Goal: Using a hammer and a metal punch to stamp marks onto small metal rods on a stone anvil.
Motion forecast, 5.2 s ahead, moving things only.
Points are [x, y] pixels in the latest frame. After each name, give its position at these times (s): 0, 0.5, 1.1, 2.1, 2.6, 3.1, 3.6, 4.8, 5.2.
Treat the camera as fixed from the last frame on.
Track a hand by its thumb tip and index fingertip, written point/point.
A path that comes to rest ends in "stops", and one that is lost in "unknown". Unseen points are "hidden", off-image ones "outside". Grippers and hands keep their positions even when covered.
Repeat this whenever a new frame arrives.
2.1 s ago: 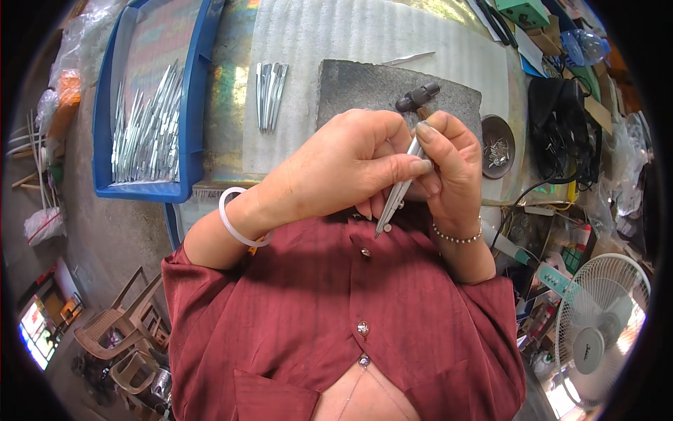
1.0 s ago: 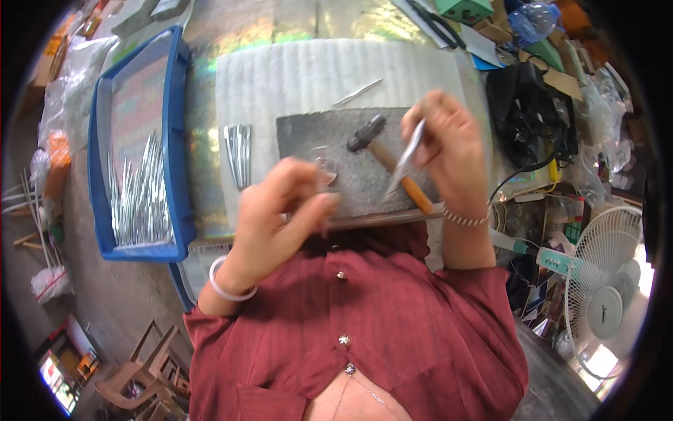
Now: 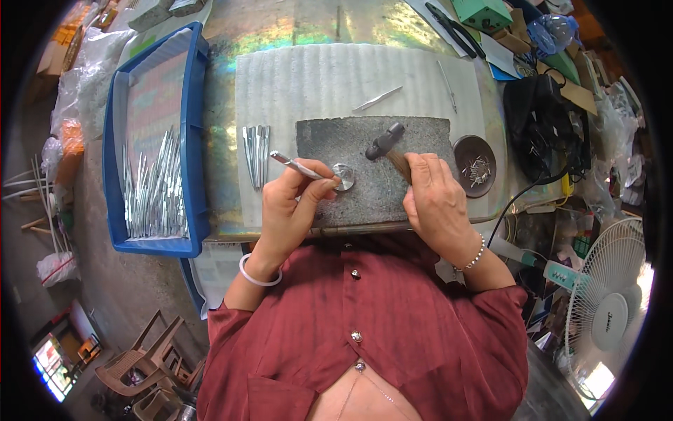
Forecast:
ball-peen hammer with wooden handle: [402, 164] [404, 163] [347, 214] [401, 216] [395, 223] [405, 225] [406, 220] [417, 166] [417, 166]
tapered silver metal rod: [302, 168] [312, 174] hidden [353, 195] [351, 194] [352, 196] [351, 193] [367, 229] [367, 228]
left hand: [328, 181]/[327, 177] [333, 183]/[334, 178] [348, 207]/[350, 185] [345, 192]/[353, 183] [343, 193]/[353, 184] [343, 193]/[353, 184] [342, 192]/[352, 185] [363, 234]/[378, 251] [362, 235]/[380, 250]
right hand: [412, 191]/[412, 157] [412, 189]/[412, 155] [352, 220]/[356, 203] [427, 245]/[416, 195] [420, 246]/[411, 201] [421, 246]/[418, 199] [438, 255]/[424, 215] [372, 210]/[363, 221] [368, 213]/[361, 226]

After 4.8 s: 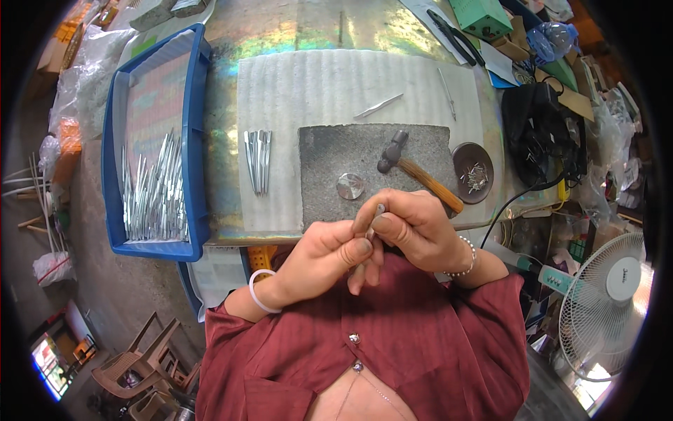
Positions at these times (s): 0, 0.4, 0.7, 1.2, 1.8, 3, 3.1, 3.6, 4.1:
metal compass leg with thumbscrew: [447, 94] [447, 94] [447, 94] [447, 94] [447, 94] [451, 81] [453, 79] [389, 215] [363, 215]
tapered silver metal rod: [369, 236] [369, 235] [374, 247] [377, 265] [380, 264] [331, 199] [331, 197] [343, 197] [347, 219]
left hand: [366, 241]/[379, 256] [364, 241]/[381, 256] [367, 256]/[381, 262] [371, 265]/[372, 271] [373, 264]/[370, 270] [320, 185]/[355, 178] [320, 186]/[353, 178] [336, 205]/[346, 191] [343, 225]/[343, 213]
right hand: [375, 217]/[365, 228] [371, 221]/[364, 233] [362, 249]/[370, 245] [362, 289]/[353, 262] [353, 277]/[362, 258] [452, 87]/[454, 69] [456, 85]/[457, 69] [391, 200]/[381, 191] [356, 217]/[354, 203]

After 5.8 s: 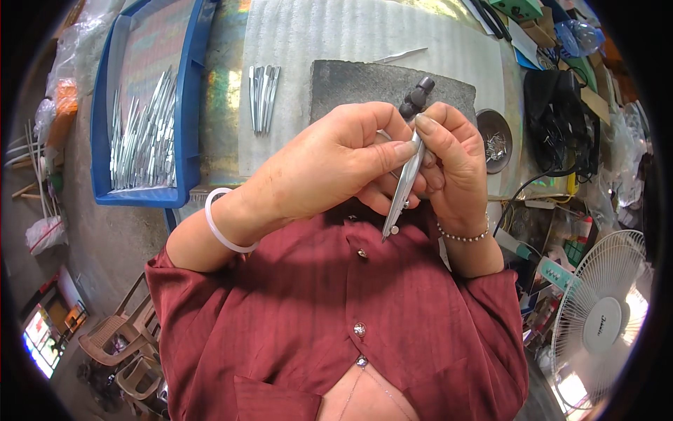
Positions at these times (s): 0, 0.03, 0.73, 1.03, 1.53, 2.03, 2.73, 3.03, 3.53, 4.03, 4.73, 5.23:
metal compass leg with thumbscrew: [407, 181] [408, 181] [424, 190] [420, 184] [415, 182] [418, 168] [494, 87] [482, 51] [469, 56] stops
tapered silver metal rod: [400, 184] [401, 184] [422, 190] [418, 184] [412, 179] [415, 164] [374, 125] [311, 128] [385, 147] [363, 177] [366, 157] [368, 167]
left hand: [418, 141]/[413, 155] [421, 142]/[415, 155] [447, 151]/[437, 162] [441, 146]/[432, 157] [440, 142]/[429, 151] [440, 126]/[430, 138] [381, 121]/[376, 118] [300, 117]/[302, 103] [354, 162]/[348, 150] [359, 192]/[363, 181] [364, 173]/[375, 158] [374, 188]/[354, 176]
right hand: [427, 118]/[426, 135] [430, 118]/[429, 137] [457, 128]/[455, 149] [454, 127]/[451, 146] [453, 126]/[449, 139] [452, 115]/[447, 129] [514, 49]/[505, 57] [481, 38]/[485, 34] [387, 149]/[377, 133] [364, 150]/[353, 156] [362, 127]/[356, 141] [377, 138]/[357, 136]

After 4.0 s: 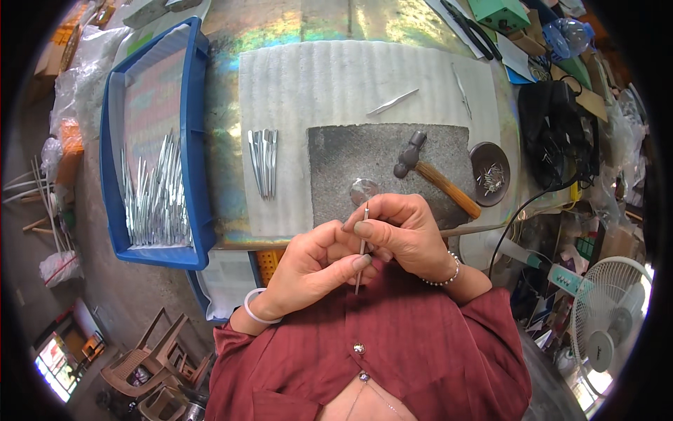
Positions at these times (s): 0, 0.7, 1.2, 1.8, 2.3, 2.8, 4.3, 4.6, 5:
tapered silver metal rod: [363, 247] [364, 229] [367, 236] [367, 232] [360, 234] [352, 239] [324, 217] [272, 220] [269, 157]
left hand: [360, 260]/[364, 247] [364, 243]/[373, 224] [374, 254]/[355, 244] [367, 246]/[359, 241] [361, 242]/[363, 240] [358, 250]/[350, 245] [309, 230]/[317, 211] [255, 215]/[264, 203] [270, 156]/[264, 149]
right hand: [361, 226]/[353, 230] [358, 204]/[354, 215] [373, 209]/[355, 207] [365, 211]/[362, 210] [355, 210]/[352, 210] [349, 212]/[343, 209] [347, 202]/[349, 202] [325, 245]/[315, 227] [372, 241]/[369, 220]

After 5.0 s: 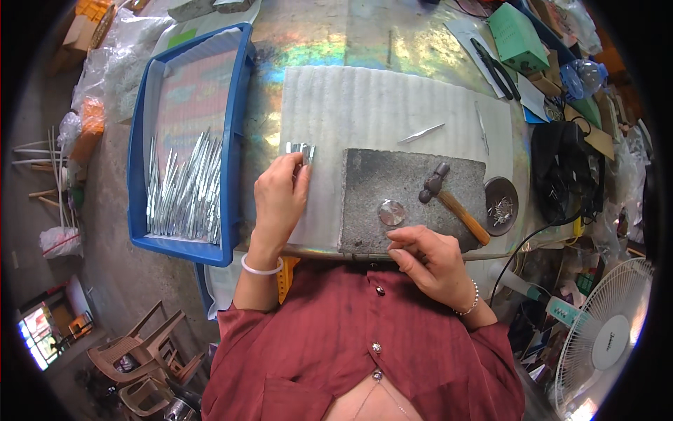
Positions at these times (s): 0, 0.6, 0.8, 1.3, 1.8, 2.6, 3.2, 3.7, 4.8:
tapered silver metal rod: [422, 133] [424, 132] [413, 130] [401, 115] hidden hidden [400, 99] [350, 196] [348, 208]
left hand: [308, 168]/[303, 160] [400, 132]/[395, 123] [390, 138]/[382, 129] [381, 121]/[372, 113] [381, 103]/[379, 96] [371, 59]/[365, 61] [349, 99]/[344, 99] [343, 201]/[343, 198] [361, 210]/[363, 204]
right hand: [395, 255]/[395, 236] [445, 225]/[454, 205] [444, 221]/[451, 202] [403, 198]/[416, 184] [397, 195]/[410, 199] [426, 250]/[441, 242] [310, 312]/[307, 299] [395, 281]/[394, 266] [502, 201]/[509, 196]

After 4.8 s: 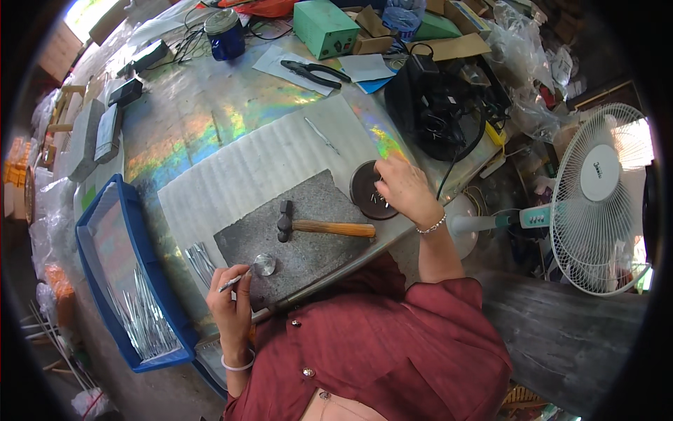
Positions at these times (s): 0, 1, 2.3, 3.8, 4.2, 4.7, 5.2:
tapered silver metal rod: [236, 279] hidden [230, 291] [222, 284] [224, 285] [227, 280] [230, 283]
tiny metal pin: hidden hidden [383, 180] [261, 284] [259, 287] [257, 278] [255, 284]
right hand: [380, 182]/[383, 173] [388, 184]/[389, 175] [390, 177]/[391, 173] [274, 282]/[265, 275] [269, 288]/[256, 278] [267, 277]/[256, 268] [260, 283]/[263, 279]

